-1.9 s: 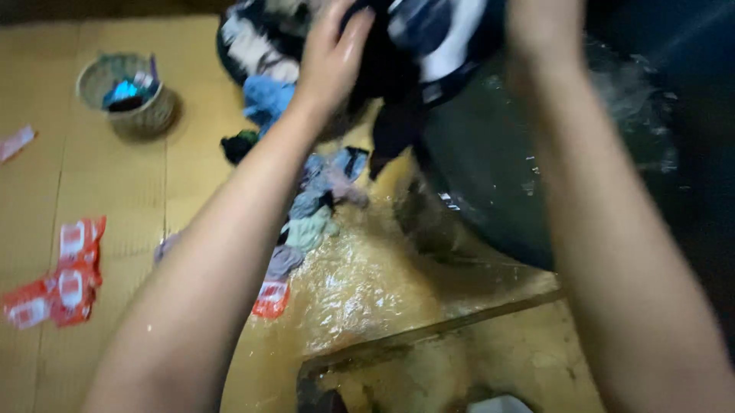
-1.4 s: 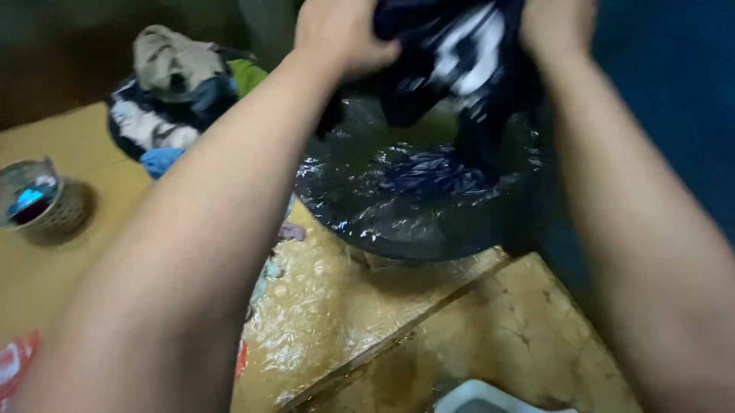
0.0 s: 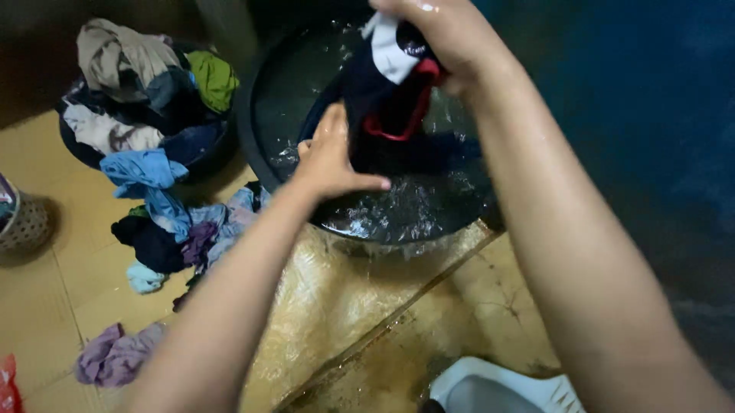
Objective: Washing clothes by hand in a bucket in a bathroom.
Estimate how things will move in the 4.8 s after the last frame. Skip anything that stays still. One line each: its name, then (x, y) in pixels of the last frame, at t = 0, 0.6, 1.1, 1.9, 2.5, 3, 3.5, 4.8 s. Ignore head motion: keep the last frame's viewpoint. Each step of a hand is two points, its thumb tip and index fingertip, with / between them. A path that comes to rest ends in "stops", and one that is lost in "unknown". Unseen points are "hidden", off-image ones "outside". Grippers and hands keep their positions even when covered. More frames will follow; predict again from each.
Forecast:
navy garment with white print: (385, 92) (390, 96) (402, 104) (389, 107) (422, 94) (382, 124) (207, 161) (160, 141)
left hand: (384, 175)/(342, 100) (319, 106)/(322, 98) (377, 60)/(383, 30) (350, 85)/(365, 79) (419, 93)/(406, 39) (369, 92)/(384, 96) (202, 128)/(235, 132) (188, 200)/(166, 201)
right hand: (379, 21)/(378, 38) (464, 15)/(445, 34) (426, 72)/(372, 93) (436, 54)/(416, 79) (431, 70)/(405, 79) (401, 97)/(385, 95) (226, 118)/(217, 118) (199, 185)/(174, 151)

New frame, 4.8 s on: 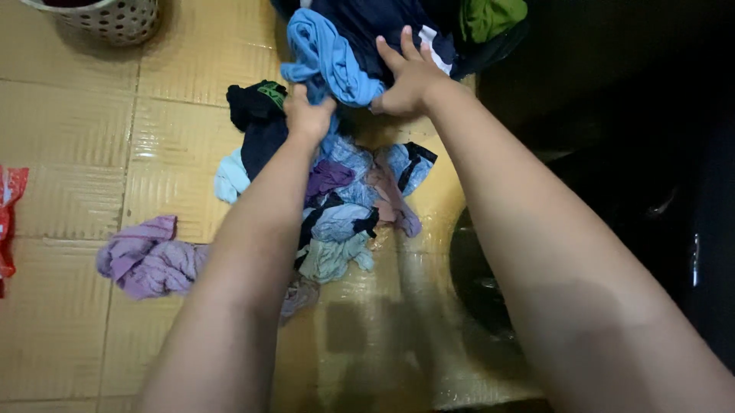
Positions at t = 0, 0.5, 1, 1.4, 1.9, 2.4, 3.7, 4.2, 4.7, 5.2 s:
navy garment with white print: (396, 29) (424, 50) (414, 76) (438, 24) stops
bright blue shirt: (325, 63) (330, 69) (335, 76) outside stops
heathered blue shorts with black trim: (373, 170) (373, 170) (373, 170) (373, 170) (373, 170) (367, 198) outside outside outside outside
lilac garment with red stripes: (152, 259) (152, 259) (152, 259) (152, 259) (152, 259) (191, 278) (407, 311) stops
pale blue cloth: (231, 178) (231, 178) (231, 178) (245, 222) (253, 255) (318, 258) stops
small black cloth: (278, 257) (278, 257) (278, 257) (278, 257) (380, 239) (402, 214) stops
right hand: (375, 111)/(379, 34) (373, 124)/(380, 58) (369, 144)/(375, 81) (323, 231)/(323, 183) (426, 189)/(435, 182) (342, 243)/(356, 213) outside outside outside outside

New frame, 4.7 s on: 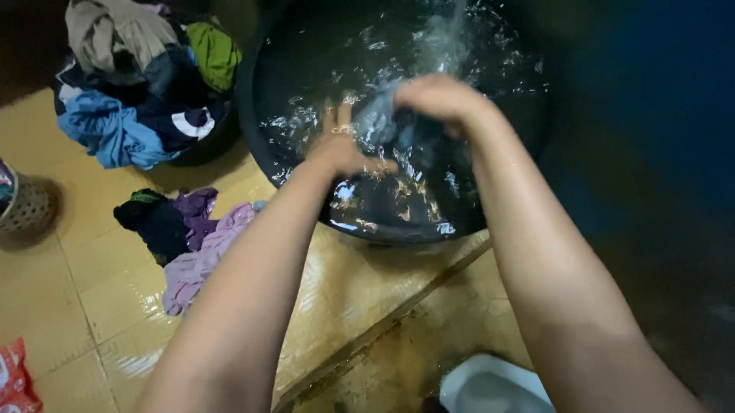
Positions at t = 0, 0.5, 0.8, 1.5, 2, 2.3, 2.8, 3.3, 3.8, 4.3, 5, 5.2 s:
heathered blue shorts with black trim: (396, 120) (409, 41) (442, 15) (417, 44) (405, 34) (380, 73) (165, 166) (59, 96) (106, 143) stops
lilac garment with red stripes: (204, 258) (204, 258) (204, 258) (204, 258) (204, 258) (204, 258) (204, 258) (204, 258) (204, 258) (133, 251) (105, 208) (147, 225)
grey-mauve cloth: (201, 332) (201, 332) (201, 332) (201, 332) (201, 332) (201, 332) (201, 332) (201, 332) (201, 332) (201, 332) (204, 304) (138, 252)
left hand: (390, 172)/(348, 92) (368, 52)/(363, 18) (415, 20)/outside (437, 26)/(412, 1) outside/(388, 9) (375, 38)/(393, 49) (159, 135)/(201, 144) (124, 132)/(98, 111) (157, 185)/(135, 174) (193, 243)/(186, 240) (198, 290)/(209, 286) (144, 253)/(150, 249)
right hand: (393, 103)/(399, 106) outside outside (426, 30)/(371, 45) (431, 2)/(413, 9) (397, 29)/(385, 39) (176, 143)/(178, 138) (113, 66)/(141, 88) (229, 186)/(241, 185) (225, 236)/(235, 228) (186, 152)/(193, 156) (215, 170)/(218, 168)

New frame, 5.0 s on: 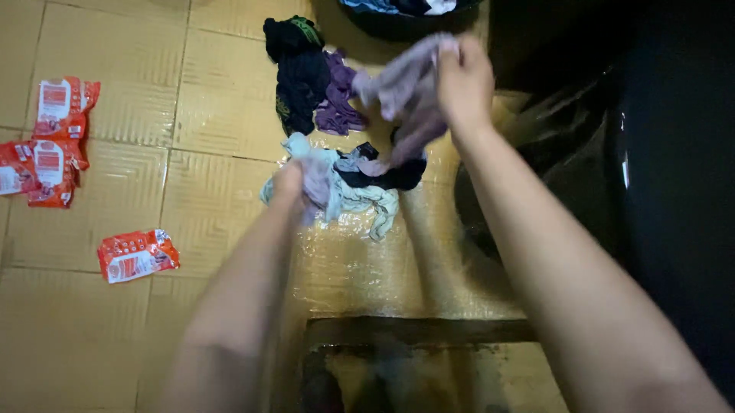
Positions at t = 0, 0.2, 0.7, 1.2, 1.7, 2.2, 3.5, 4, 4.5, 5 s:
lilac garment with red stripes: (411, 98) (411, 138) (398, 147) (445, 162) (501, 107) outside outside outside outside outside
grey-mauve cloth: (312, 189) (317, 112) (330, 123) (317, 189) (335, 179) stops
left hand: (310, 166)/(319, 169) (304, 104)/(312, 105) (361, 88)/(358, 96) (338, 174)/(328, 145) (415, 10)/(410, 13) outside outside outside outside outside
right hand: (446, 41)/(442, 49) (444, 81)/(445, 80) (392, 108)/(392, 81) (451, 116)/(442, 102) (628, 9)/(633, 19) outside outside outside outside outside

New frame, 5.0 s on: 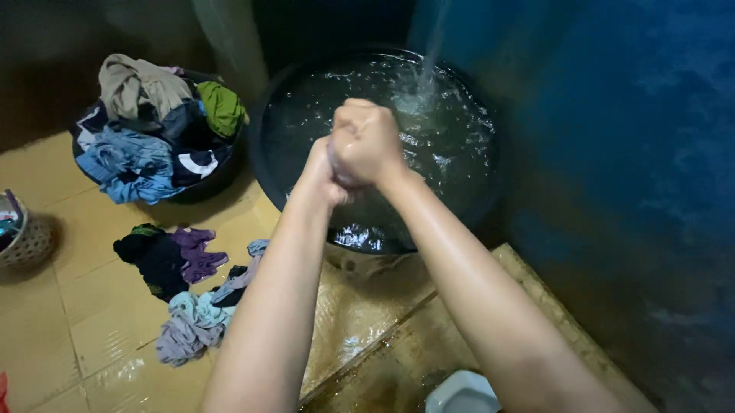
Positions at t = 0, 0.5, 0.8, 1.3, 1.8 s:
lilac garment with red stripes: (336, 158) (275, 203) (246, 223) (206, 252) (213, 159)
left hand: (347, 130)/(365, 141) (329, 136)/(353, 150) (286, 145)/(311, 154) (164, 243)/(201, 237) (163, 262)/(189, 256)
right hand: (343, 130)/(339, 135) (304, 160)/(311, 160) (262, 165)/(264, 162) (211, 226)/(209, 229) (214, 147)/(232, 136)

